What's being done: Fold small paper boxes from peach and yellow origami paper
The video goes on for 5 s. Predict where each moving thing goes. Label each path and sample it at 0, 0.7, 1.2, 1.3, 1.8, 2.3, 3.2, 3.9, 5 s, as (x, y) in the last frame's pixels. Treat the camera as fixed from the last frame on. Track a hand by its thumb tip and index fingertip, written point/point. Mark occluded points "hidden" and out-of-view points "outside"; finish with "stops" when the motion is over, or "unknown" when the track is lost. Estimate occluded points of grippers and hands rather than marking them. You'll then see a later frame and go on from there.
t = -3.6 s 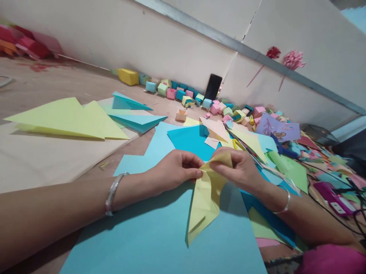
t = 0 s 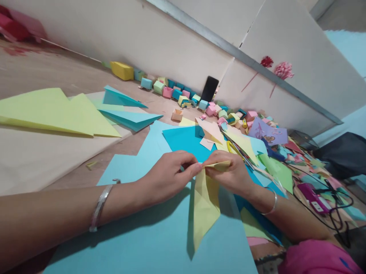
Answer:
yellow origami paper box: (206, 198) (192, 193) (191, 181) (194, 183) (201, 194) (207, 202) (201, 211) (199, 212) (200, 219)
left hand: (202, 168)/(199, 176) (189, 165)/(191, 169) (185, 157)/(187, 160) (185, 159)/(188, 162) (189, 170)/(189, 175) (199, 178)/(196, 184) (185, 179)/(192, 181) (188, 179)/(195, 183) (213, 167)/(212, 172)
right hand: (204, 170)/(203, 171) (204, 174)/(207, 154) (210, 171)/(209, 172) (212, 169)/(208, 172) (207, 171)/(205, 172) (207, 178)/(212, 181) (211, 178)/(205, 181) (202, 180)/(204, 183) (209, 184)/(211, 191)

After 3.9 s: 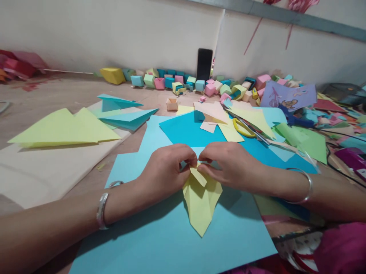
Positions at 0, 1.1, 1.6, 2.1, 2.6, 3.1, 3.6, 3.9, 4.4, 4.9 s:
yellow origami paper box: (202, 196) (205, 202) (211, 208) (208, 204) (209, 203) (190, 134) (195, 145) (193, 146) (193, 150) (198, 153)
left hand: (186, 167)/(193, 170) (204, 152)/(206, 156) (203, 151)/(230, 174) (199, 149)/(223, 167) (201, 149)/(225, 168) (201, 156)/(203, 143) (199, 145)/(193, 132) (196, 143)/(191, 135) (194, 149)/(197, 144) (196, 149)/(190, 149)
right hand: (202, 165)/(206, 167) (211, 168)/(214, 175) (218, 170)/(216, 177) (208, 164)/(210, 171) (214, 166)/(212, 171) (209, 138)/(202, 134) (202, 151)/(210, 152) (205, 151)/(204, 148) (203, 155)/(197, 156) (204, 154)/(202, 140)

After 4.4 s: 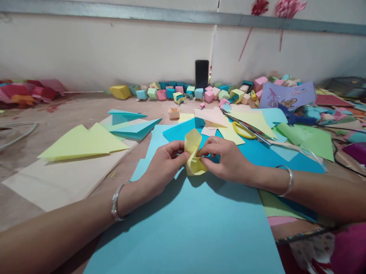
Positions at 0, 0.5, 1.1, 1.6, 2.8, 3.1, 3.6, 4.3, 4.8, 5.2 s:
yellow origami paper box: (194, 155) (199, 157) (205, 161) (205, 163) (200, 158) (200, 156) (200, 156) (203, 158) (197, 163) (196, 166)
left hand: (195, 154)/(197, 149) (197, 154)/(192, 154) (199, 160)/(198, 159) (201, 158)/(199, 162) (192, 157)/(193, 159) (188, 155)/(188, 158) (197, 159)/(195, 160) (203, 166)/(202, 157) (194, 165)/(195, 161) (193, 162)/(193, 159)
right hand: (204, 159)/(199, 160) (206, 158)/(202, 145) (205, 157)/(206, 159) (205, 159)/(205, 159) (206, 159)/(207, 162) (207, 155)/(206, 152) (202, 162)/(208, 159) (212, 155)/(206, 155) (210, 155)/(198, 155) (205, 162)/(199, 159)

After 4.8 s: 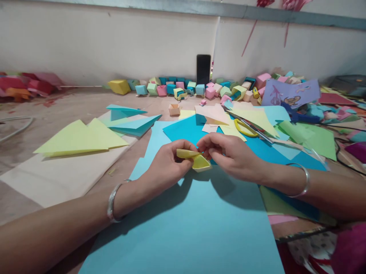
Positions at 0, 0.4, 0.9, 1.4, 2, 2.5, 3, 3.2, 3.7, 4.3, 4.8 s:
yellow origami paper box: (198, 161) (197, 164) (199, 163) (204, 155) (200, 153) (205, 155) (209, 159) (209, 159) (201, 152) (187, 138) (189, 141)
left hand: (195, 163)/(196, 158) (194, 159)/(194, 156) (197, 164)/(201, 155) (201, 160)/(203, 152) (197, 155)/(202, 146) (202, 152)/(210, 150) (204, 156)/(214, 156) (204, 155)/(213, 159) (196, 144)/(204, 148) (184, 130)/(189, 130) (185, 129)/(192, 135)
right hand: (212, 152)/(199, 153) (206, 160)/(200, 157) (208, 158)/(197, 147) (212, 150)/(211, 150) (206, 153)/(205, 150) (208, 147)/(208, 150) (216, 145)/(218, 154) (217, 147)/(219, 155) (211, 141)/(203, 149) (191, 128)/(191, 130) (195, 131)/(201, 137)

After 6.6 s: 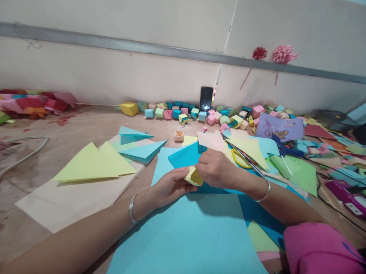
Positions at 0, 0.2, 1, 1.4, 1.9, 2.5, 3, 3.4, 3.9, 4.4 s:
yellow origami paper box: (194, 177) (194, 177) (196, 175) (196, 175) (195, 172) (195, 171) (189, 164) (190, 167) (190, 167) (192, 170)
right hand: (198, 169)/(204, 175) (198, 168)/(203, 174) (200, 168)/(201, 173) (200, 172)/(199, 174) (201, 157)/(195, 155) (198, 164)/(189, 157) (197, 167)/(198, 170) (199, 169)/(196, 166) (196, 173)/(195, 170) (196, 175)/(196, 171)

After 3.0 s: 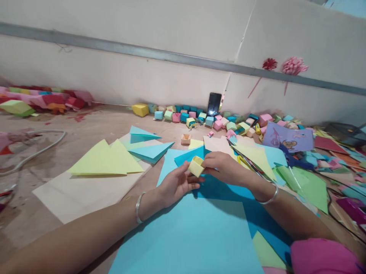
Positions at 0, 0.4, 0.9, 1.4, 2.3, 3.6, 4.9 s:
yellow origami paper box: (196, 167) (197, 170) (198, 169) (198, 173) (201, 126) (193, 129) (193, 129)
left hand: (193, 164)/(200, 165) (204, 182)/(201, 165) (203, 181)/(202, 165) (202, 181)/(202, 165) (196, 188)/(203, 181) (203, 199)/(210, 195) (203, 196)/(208, 180)
right hand: (203, 170)/(205, 173) (205, 173)/(203, 170) (202, 176)/(201, 173) (202, 179)/(202, 174) (206, 130)/(204, 131) (213, 173)/(208, 174) (219, 159)/(221, 163)

